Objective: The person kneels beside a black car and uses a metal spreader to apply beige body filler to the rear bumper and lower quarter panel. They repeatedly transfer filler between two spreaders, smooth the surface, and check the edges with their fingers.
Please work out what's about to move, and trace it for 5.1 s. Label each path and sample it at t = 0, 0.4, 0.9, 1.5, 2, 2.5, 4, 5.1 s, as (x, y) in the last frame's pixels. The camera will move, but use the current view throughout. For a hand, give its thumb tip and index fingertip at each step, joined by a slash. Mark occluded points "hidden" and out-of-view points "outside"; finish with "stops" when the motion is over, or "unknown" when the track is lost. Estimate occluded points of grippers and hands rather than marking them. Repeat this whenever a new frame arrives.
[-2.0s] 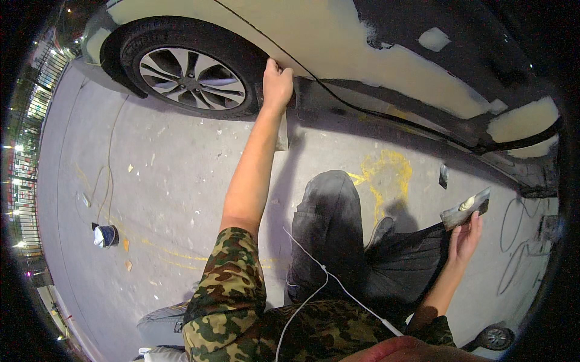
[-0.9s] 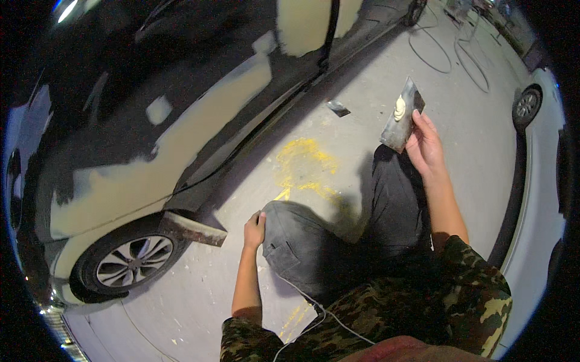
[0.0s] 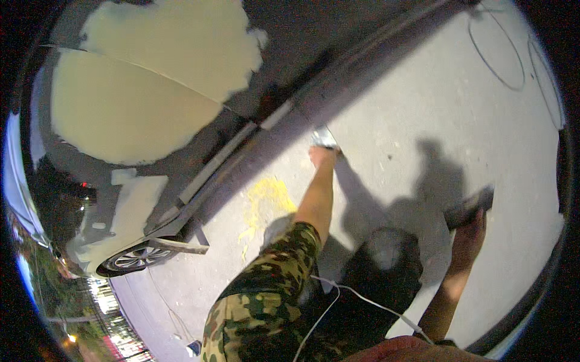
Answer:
metal filler spreader: (469, 208) (468, 201) (436, 149) (340, 205) (352, 161) (139, 268) (393, 78) (387, 126)
metal filler spreader: (324, 139) (321, 142) outside (209, 343) (160, 338) hidden hidden hidden
left hand: (339, 149)/(312, 149) (327, 148)/(320, 152) (307, 220)/(312, 209) (279, 225)/(282, 205) (232, 235)/(241, 206) (191, 296)/(182, 242) (122, 282)/(121, 242) (157, 268)/(163, 241)
right hand: (483, 212)/(473, 196) (481, 203)/(472, 187) (462, 154)/(444, 133) (359, 213)/(354, 195) (371, 150)/(353, 127) (225, 298)/(151, 292) (418, 72)/(396, 51) (420, 116)/(395, 94)

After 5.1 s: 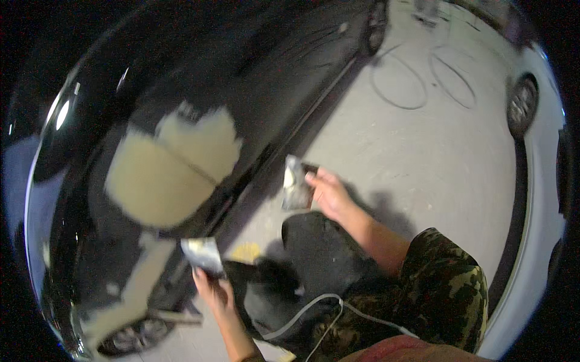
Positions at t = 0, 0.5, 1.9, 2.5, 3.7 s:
metal filler spreader: (298, 183) (238, 204) (251, 273) (252, 267) (219, 246)
metal filler spreader: (203, 256) (244, 247) (208, 312) (221, 316) (236, 282)
left hand: (199, 276)/(199, 263) (230, 266)/(230, 250) (208, 329)/(206, 317) (225, 330)/(220, 318) (232, 297)/(231, 283)
right hand: (308, 175)/(299, 171) (249, 201)/(233, 194) (245, 267)/(251, 267) (248, 261)/(244, 262) (227, 236)/(218, 237)

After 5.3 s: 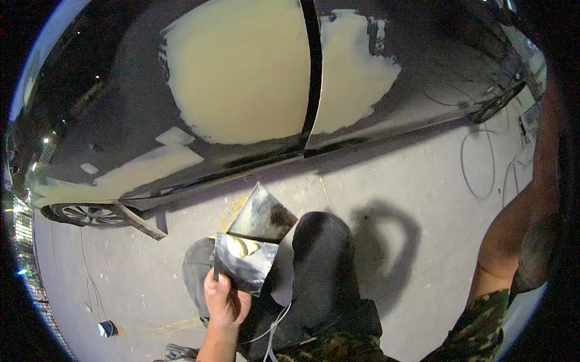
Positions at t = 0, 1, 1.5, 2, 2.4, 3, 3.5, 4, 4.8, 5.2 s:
metal filler spreader: (262, 216) (310, 194) (337, 183) (286, 184) (283, 189) (293, 193) (289, 193) (333, 187) (348, 188) (404, 117)
metal filler spreader: (244, 263) (287, 240) (312, 228) (264, 227) (262, 229) (272, 232) (267, 231) (304, 224) (333, 186) (240, 189)
left hand: (217, 274)/(224, 252) (263, 255)/(275, 232) (287, 242)/(299, 217) (246, 239)/(251, 216) (242, 240)/(248, 220) (251, 241)/(257, 220) (247, 240)/(253, 221) (285, 231)/(292, 209) (322, 204)/(319, 181) (221, 209)/(222, 186)

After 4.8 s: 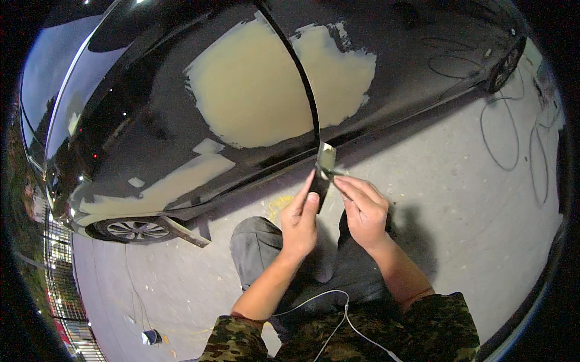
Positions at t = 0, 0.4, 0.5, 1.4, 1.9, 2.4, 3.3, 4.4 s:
metal filler spreader: (332, 175) (376, 99) (377, 83) (314, 78) (350, 78) (342, 114) (346, 83) (326, 109)
metal filler spreader: (322, 176) (244, 191) (238, 204) (235, 214) stops
left hand: (312, 193)/(309, 174) (228, 208)/(230, 191) (224, 215)/(226, 202) (221, 223)/(224, 212) stops
right hand: (345, 195)/(338, 179) (380, 108)/(379, 97) (380, 94)/(383, 80) (304, 95)/(308, 76) (340, 96)/(346, 78) (337, 124)/(342, 109) (342, 102)/(345, 84) (315, 121)/(318, 104)

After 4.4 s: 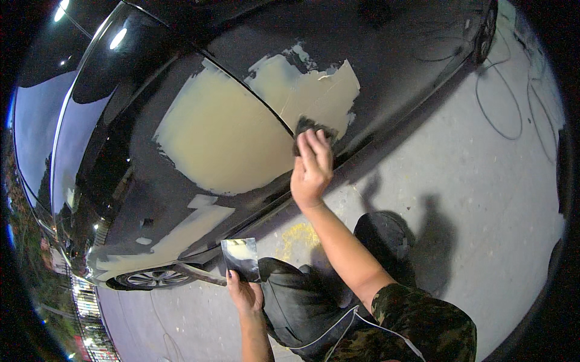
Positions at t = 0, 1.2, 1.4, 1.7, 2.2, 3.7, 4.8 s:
metal filler spreader: (313, 136) (323, 191) (314, 196) (321, 184) (350, 147) (315, 159) (341, 127)
metal filler spreader: (240, 259) (303, 212) (304, 208) (261, 210) (229, 256) (234, 253) (235, 251)
left hand: (230, 272)/(232, 258) (288, 226)/(289, 211) (297, 226)/(295, 209) (251, 229)/(248, 214) (218, 267)/(221, 256) (222, 263)/(224, 252) (223, 262)/(226, 251)
right hand: (304, 151)/(302, 133) (347, 213)/(333, 194) (331, 214)/(316, 198) (338, 195)/(331, 180) (348, 159)/(352, 147) (309, 174)/(317, 153) (329, 143)/(339, 125)

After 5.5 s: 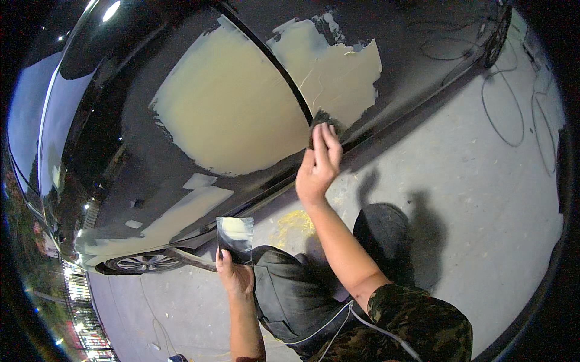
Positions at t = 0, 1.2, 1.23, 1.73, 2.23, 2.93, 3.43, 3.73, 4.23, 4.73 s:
metal filler spreader: (324, 129) (350, 190) (349, 192) (332, 194) (383, 102) (326, 122) (382, 110) (384, 91) (381, 101) (383, 101)
metal filler spreader: (235, 240) (300, 206) (300, 206) (313, 197) (242, 234) (236, 241) (236, 237) stops
left hand: (221, 250)/(223, 238) (280, 221)/(285, 205) (282, 221)/(285, 205) (304, 214)/(303, 196) (230, 244)/(231, 232) (223, 252)/(226, 241) (224, 247)/(226, 236) stops
right hand: (312, 147)/(317, 126) (361, 202)/(351, 189) (360, 204)/(351, 189) (344, 200)/(337, 184) (383, 118)/(388, 102) (318, 142)/(320, 121) (379, 130)/(385, 112) (386, 104)/(390, 90) (377, 117)/(383, 101) (381, 118)/(386, 103)

